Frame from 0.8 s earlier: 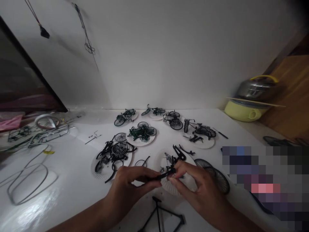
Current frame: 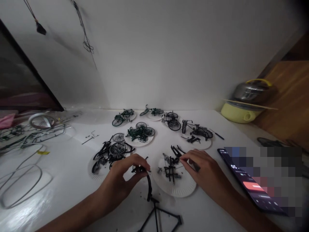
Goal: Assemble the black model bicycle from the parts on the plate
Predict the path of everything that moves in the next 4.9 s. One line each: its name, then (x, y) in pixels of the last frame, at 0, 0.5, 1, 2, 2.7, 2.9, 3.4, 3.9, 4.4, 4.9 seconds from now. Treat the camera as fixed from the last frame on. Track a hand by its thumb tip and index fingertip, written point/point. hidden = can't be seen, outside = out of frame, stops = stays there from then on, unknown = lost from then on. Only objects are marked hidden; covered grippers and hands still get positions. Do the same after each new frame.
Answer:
curved black mudguard: (149, 183) (146, 180) (150, 177) (151, 210) (147, 210) (143, 207) stops
left hand: (147, 172)/(149, 170) (146, 170)/(147, 165) (148, 178)/(155, 175) (150, 214)/(150, 216) (150, 200)/(143, 203) (150, 188)/(141, 194) (150, 186)/(141, 193) (148, 182)/(140, 189) (147, 181)/(138, 185) (148, 182)/(140, 186)
right hand: (184, 159)/(181, 162) (184, 161)/(180, 162) (184, 160)/(180, 159) (177, 192)/(169, 191) (183, 163)/(179, 163) (183, 163)/(177, 161) (180, 166)/(169, 156) (182, 165)/(172, 158) (167, 157)/(164, 154) (170, 148)/(168, 146)

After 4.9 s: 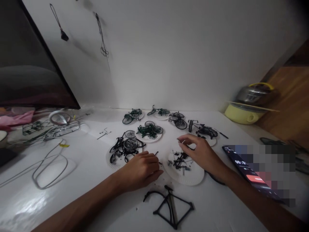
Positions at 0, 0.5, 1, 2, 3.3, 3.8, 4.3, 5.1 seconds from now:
thin silver metal pin: hidden (176, 154) (169, 181) hidden hidden hidden hidden hidden
left hand: (162, 170)/(155, 174) (166, 168)/(166, 165) (163, 177)/(166, 179) (162, 182)/(161, 185) (155, 164)/(156, 165) (154, 164)/(156, 165) (155, 164)/(157, 164) (156, 163)/(158, 158)
right hand: (181, 143)/(178, 141) (179, 154)/(180, 156) (181, 185)/(178, 183) (178, 196)/(170, 198) (171, 204)/(163, 199) (172, 196)/(164, 190) (172, 193)/(165, 188) (179, 178)/(173, 175)

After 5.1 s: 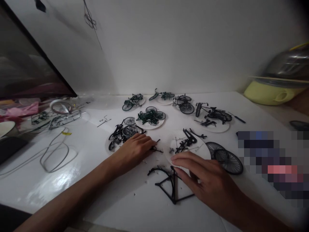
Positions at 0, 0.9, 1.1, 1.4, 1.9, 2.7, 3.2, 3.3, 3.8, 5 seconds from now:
black chain loop with stays: (155, 146) (166, 162) (166, 166) (167, 174) (172, 174) (163, 153) (163, 152) (163, 152) (161, 150) (160, 150)
left hand: (155, 151)/(158, 146) (161, 165)/(170, 165) (163, 167)/(171, 167) (160, 170)/(171, 171) (169, 181)/(170, 180) (159, 159)/(163, 153) (159, 158)/(162, 152) (159, 157)/(162, 151) (158, 155)/(160, 149) (158, 154)/(161, 150)
right hand: (179, 168)/(173, 165) (180, 167)/(174, 163) (181, 164)/(175, 169) (185, 170)/(175, 173) (187, 169)/(179, 171) (222, 140)/(219, 136) (210, 168)/(201, 147) (207, 171)/(197, 151) (213, 143)/(204, 138) (197, 150)/(194, 129)

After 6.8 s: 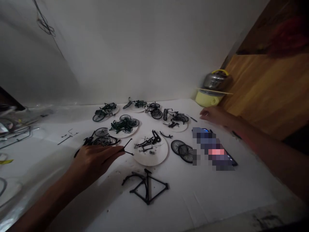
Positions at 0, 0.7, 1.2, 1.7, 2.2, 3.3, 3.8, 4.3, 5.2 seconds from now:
black chain loop with stays: (124, 149) (132, 185) (134, 188) stops
black model bicycle frame: (150, 188) (150, 188) (150, 188) (148, 186) (146, 186) (146, 185) (146, 185) (146, 185) (144, 181)
small black screwdriver: (193, 119) (188, 124) (156, 167) (157, 175) (157, 184) (155, 189) (155, 193) (155, 191) hidden
left hand: (123, 154)/(123, 148) (130, 191)/(135, 182) (134, 194)/(140, 184) (133, 193)/(139, 186) (129, 193)/(138, 188) (132, 192)/(140, 182) (133, 192)/(140, 183) (131, 192)/(140, 183) (134, 193)/(140, 185)
right hand: (198, 117)/(198, 112) (188, 124)/(189, 124) (154, 165)/(156, 167) (150, 182)/(151, 185) (151, 189)/(152, 191) (150, 194)/(150, 195) (149, 197)/(150, 198) (149, 195)/(149, 196) (152, 203)/(138, 195)

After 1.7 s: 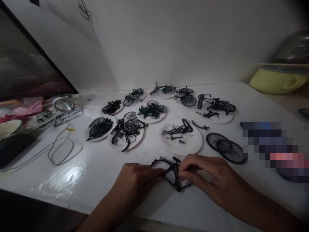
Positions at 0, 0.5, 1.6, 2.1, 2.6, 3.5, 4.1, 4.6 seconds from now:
black model bicycle frame: (177, 175) (176, 175) (175, 174) (175, 174) (175, 174) (174, 170) stops
small black screwdriver: (191, 168) (191, 177) (188, 182) (188, 185) (188, 184) hidden hidden hidden
right hand: (182, 172)/(182, 176) (184, 180)/(184, 183) (182, 185)/(182, 186) (181, 188)/(181, 189) (181, 186)/(181, 186) (186, 195)/(170, 182) (188, 192)/(164, 185) (180, 194)/(165, 186)

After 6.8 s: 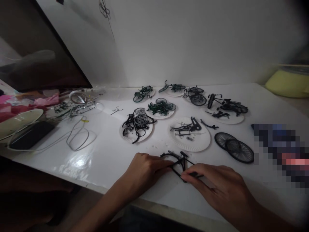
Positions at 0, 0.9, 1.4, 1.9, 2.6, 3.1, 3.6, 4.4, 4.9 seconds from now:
black chain loop with stays: (173, 166) (170, 167) (170, 166) (167, 170) stops
small black screwdriver: (193, 175) (203, 157) (204, 141) (205, 128) (212, 136) (212, 137) (214, 138) (210, 139) (211, 142)
left hand: (171, 169)/(176, 165) (169, 169)/(169, 167) (169, 169)/(167, 166) (171, 136)/(170, 135) (190, 122)/(186, 126) (181, 130)/(186, 130) (186, 137)/(191, 133) (186, 142)/(192, 126) (191, 140)/(188, 124)
right hand: (186, 174)/(187, 178) (196, 158)/(197, 158) (234, 133)/(235, 147) (199, 129)/(207, 136) (209, 133)/(206, 139) (198, 134)/(205, 141) (192, 135)/(204, 144) (191, 137)/(197, 145) (197, 137)/(206, 149)

